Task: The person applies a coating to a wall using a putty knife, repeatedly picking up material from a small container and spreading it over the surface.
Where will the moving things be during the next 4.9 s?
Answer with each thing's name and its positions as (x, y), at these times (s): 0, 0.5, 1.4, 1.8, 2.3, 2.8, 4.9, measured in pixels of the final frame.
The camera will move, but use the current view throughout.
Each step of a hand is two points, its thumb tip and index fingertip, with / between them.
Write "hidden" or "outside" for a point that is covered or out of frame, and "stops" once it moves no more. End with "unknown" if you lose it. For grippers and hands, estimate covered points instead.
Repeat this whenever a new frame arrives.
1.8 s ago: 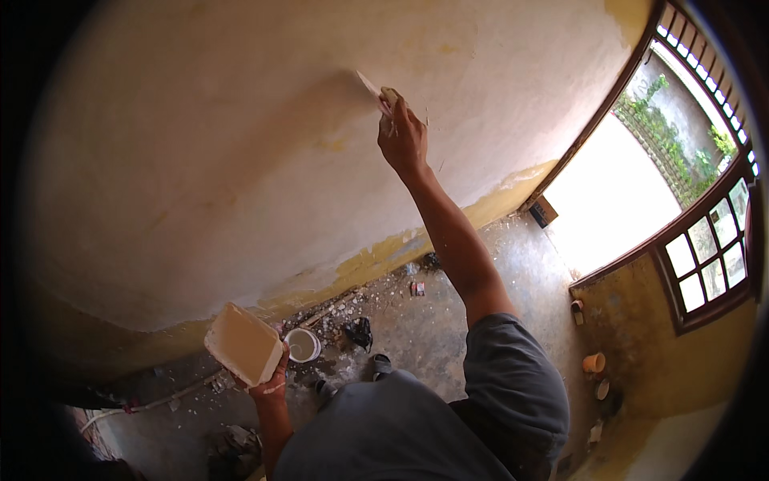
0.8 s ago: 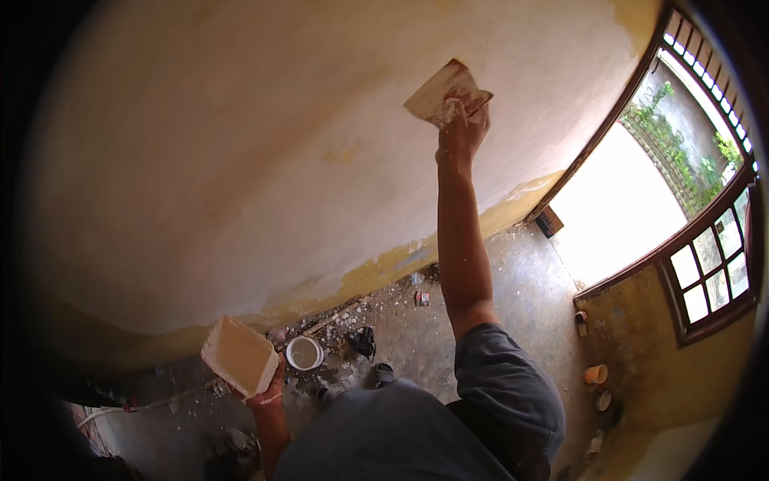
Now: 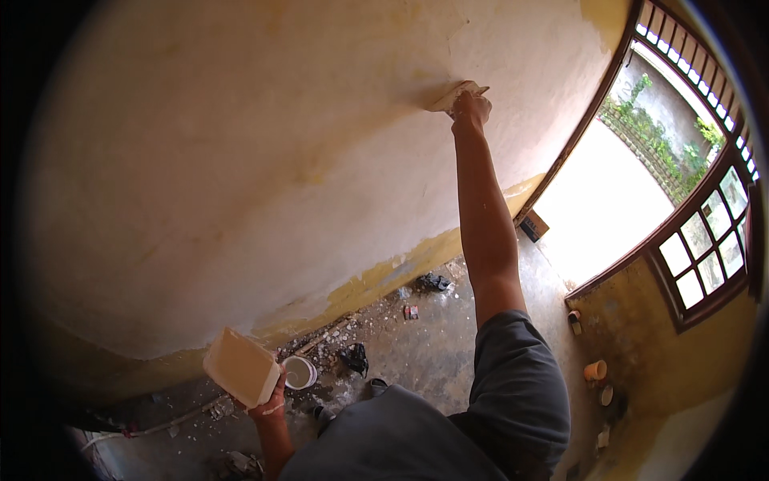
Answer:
wide plaster-covered putty knife: (457, 96) (427, 3) (473, 13) outside outside outside (436, 40)
right hand: (459, 91)/(465, 95) outside (472, 11)/(483, 13) outside outside outside (439, 62)/(440, 47)

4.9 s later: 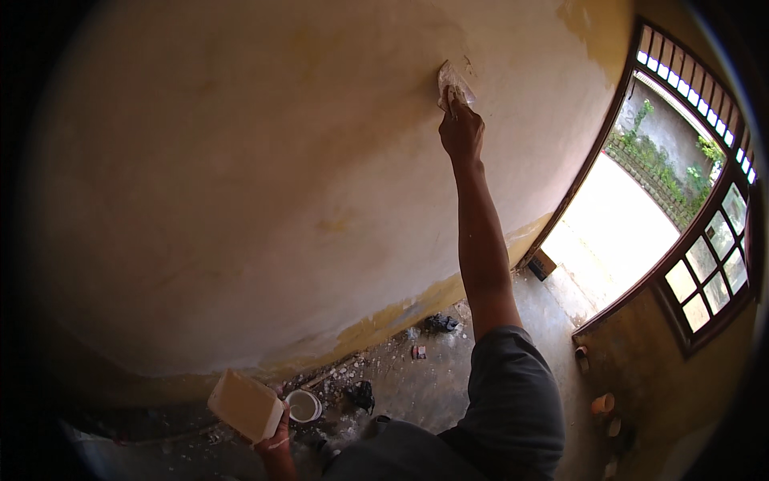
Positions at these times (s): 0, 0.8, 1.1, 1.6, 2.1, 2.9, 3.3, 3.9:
wide plaster-covered putty knife: (454, 87) (474, 100) (344, 297) (259, 369) (266, 364) (499, 135) (446, 86) (470, 57)
rectangular plastic tub of putty: (246, 405) (253, 394) (270, 376) (263, 383) (270, 379) (264, 374) (258, 375) (248, 384)
left hand: (231, 420)/(246, 392) (235, 405)/(251, 378) (246, 388)/(266, 360) (232, 380)/(247, 351) (242, 380)/(258, 351) (241, 390)/(260, 360) (236, 390)/(255, 365) (232, 398)/(249, 374)
right hand: (457, 109)/(457, 94) (474, 112)/(475, 104) (356, 287)/(363, 270) (262, 366)/(258, 339) (269, 364)/(262, 337) (507, 140)/(509, 135) (439, 108)/(443, 95) (476, 50)/(485, 55)

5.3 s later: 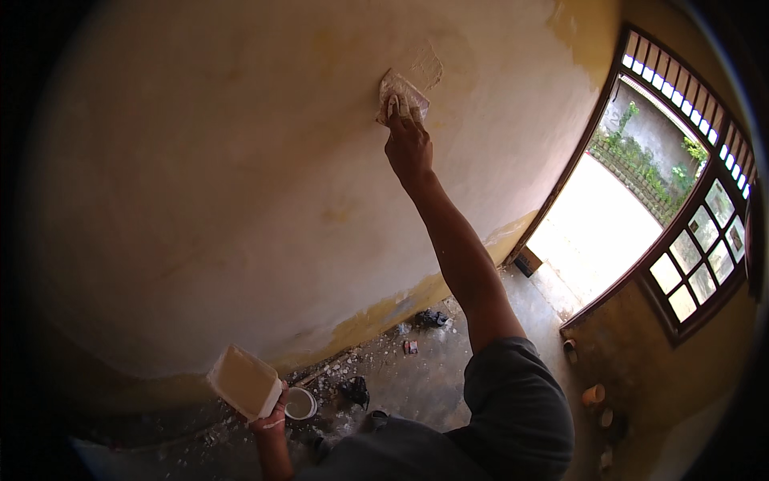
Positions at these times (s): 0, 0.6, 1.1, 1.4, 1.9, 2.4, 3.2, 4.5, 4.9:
wide plaster-covered putty knife: (401, 97) (447, 67) (457, 42) (489, 89) outside (254, 176) (448, 153) (494, 83) (395, 168)
rectangular plastic tub of putty: (245, 384) (242, 386) (241, 386) (238, 389) (242, 388) (244, 390) (250, 385) (280, 380) (284, 375)
left hand: (232, 395)/(248, 373) (231, 401)/(244, 377) (226, 402)/(240, 377) (227, 402)/(240, 377) (232, 401)/(243, 379) (228, 405)/(242, 378) (235, 395)/(246, 371) (267, 392)/(279, 368) (267, 388)/(282, 365)
right hand: (404, 117)/(407, 92) (444, 57)/(446, 63) (470, 42)/(469, 37) (504, 87)/(507, 86) outside/(424, 1) (277, 165)/(268, 157) (460, 165)/(460, 152) (497, 94)/(500, 88) (406, 170)/(403, 161)

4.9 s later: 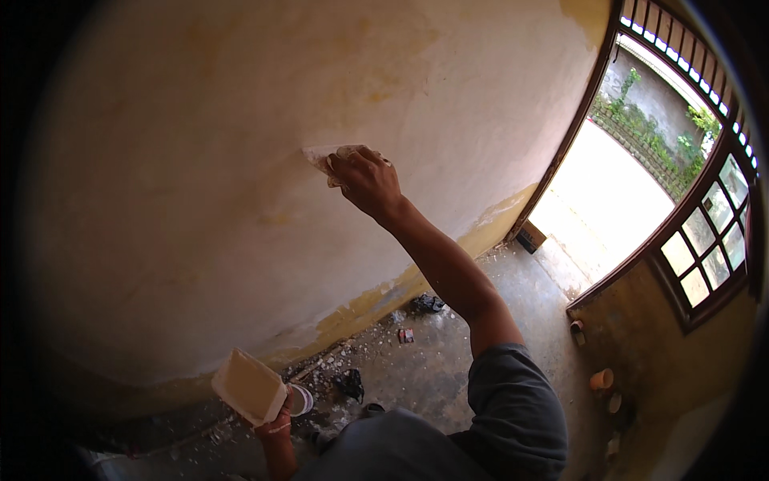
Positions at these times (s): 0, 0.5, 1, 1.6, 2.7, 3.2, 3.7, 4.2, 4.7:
wide plaster-covered putty knife: (332, 160) (447, 69) (368, 160) (394, 164) (415, 118) (449, 95) (438, 109) (439, 127) (429, 122)
left hand: (235, 401)/(248, 377) (237, 404)/(252, 380) (239, 399)/(254, 374) (234, 409)/(250, 381) (231, 416)/(232, 386) (226, 409)/(240, 381) (234, 413)/(239, 381) (237, 409)/(246, 383) (239, 409)/(250, 382)
right hand: (346, 160)/(340, 150) (455, 80)/(454, 71) (366, 179)/(368, 160) (393, 170)/(401, 170) (413, 130)/(416, 117) (453, 90)/(471, 93) (426, 132)/(431, 123) (452, 124)/(461, 126) (416, 147)/(419, 137)

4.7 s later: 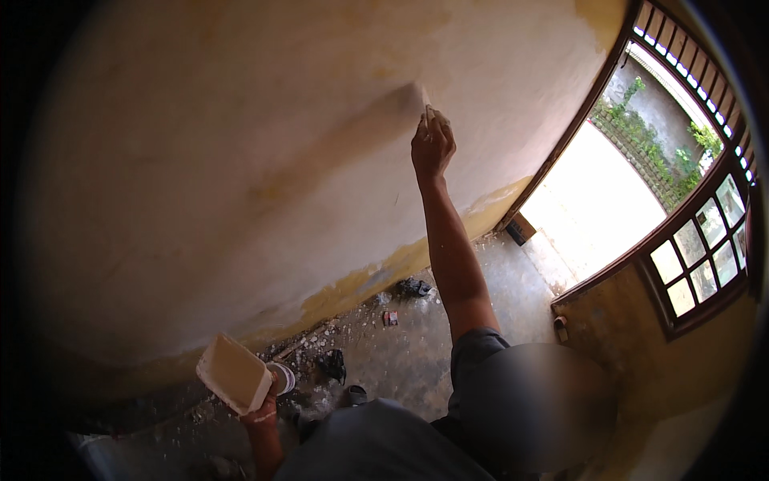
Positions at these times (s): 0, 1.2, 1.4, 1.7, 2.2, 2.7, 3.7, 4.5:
wide plaster-covered putty knife: (425, 102) (392, 175) (343, 249) (240, 356) (217, 358) (214, 377) (213, 377) (379, 256)
rectangular plastic tub of putty: (234, 374) (234, 377) (229, 379) (233, 375) (230, 383) (228, 385) (231, 385) (304, 315)
left hand: (220, 390)/(231, 362) (219, 392)/(230, 363) (217, 399)/(230, 366) (213, 388)/(227, 360) (206, 384)/(218, 362) (205, 380)/(219, 359) (204, 381)/(222, 358) (278, 316)/(309, 294)
right hand: (410, 126)/(413, 116) (395, 180)/(398, 175) (353, 239)/(353, 234) (240, 340)/(237, 316) (224, 361)/(209, 331) (217, 377)/(205, 348) (214, 380)/(203, 351) (390, 242)/(390, 242)

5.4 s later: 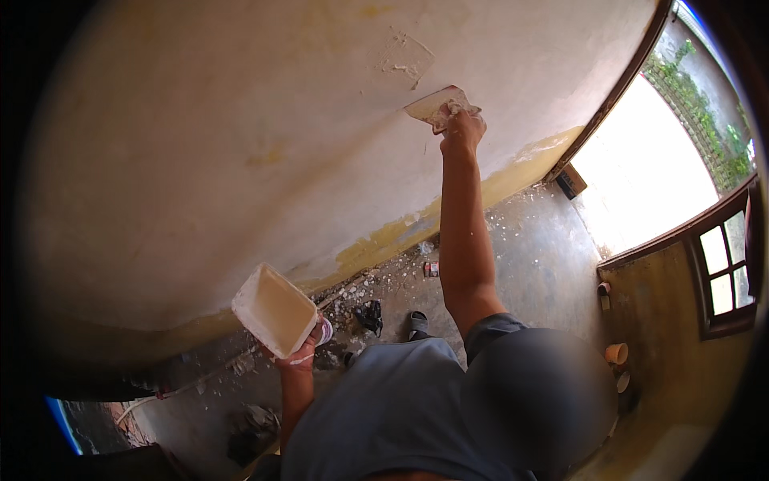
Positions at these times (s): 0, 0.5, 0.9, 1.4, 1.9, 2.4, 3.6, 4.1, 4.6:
wide plaster-covered putty knife: (440, 107) (378, 61) (409, 132) (429, 136) (345, 85) hidden (422, 19) (403, 5) outside
rectangular plastic tub of putty: (275, 310) (253, 319) (262, 318) (267, 315) (265, 318) stops
left hand: (254, 330)/(270, 296) (233, 336)/(248, 303) (241, 331)/(262, 303) (246, 329)/(268, 299) (247, 333)/(267, 303) stops
right hand: (454, 102)/(453, 101) (380, 70)/(384, 81) (409, 139)/(413, 135) (436, 140)/(442, 138) (348, 107)/(358, 92) outside (429, 38)/(433, 27) (402, 45)/(398, 15) outside

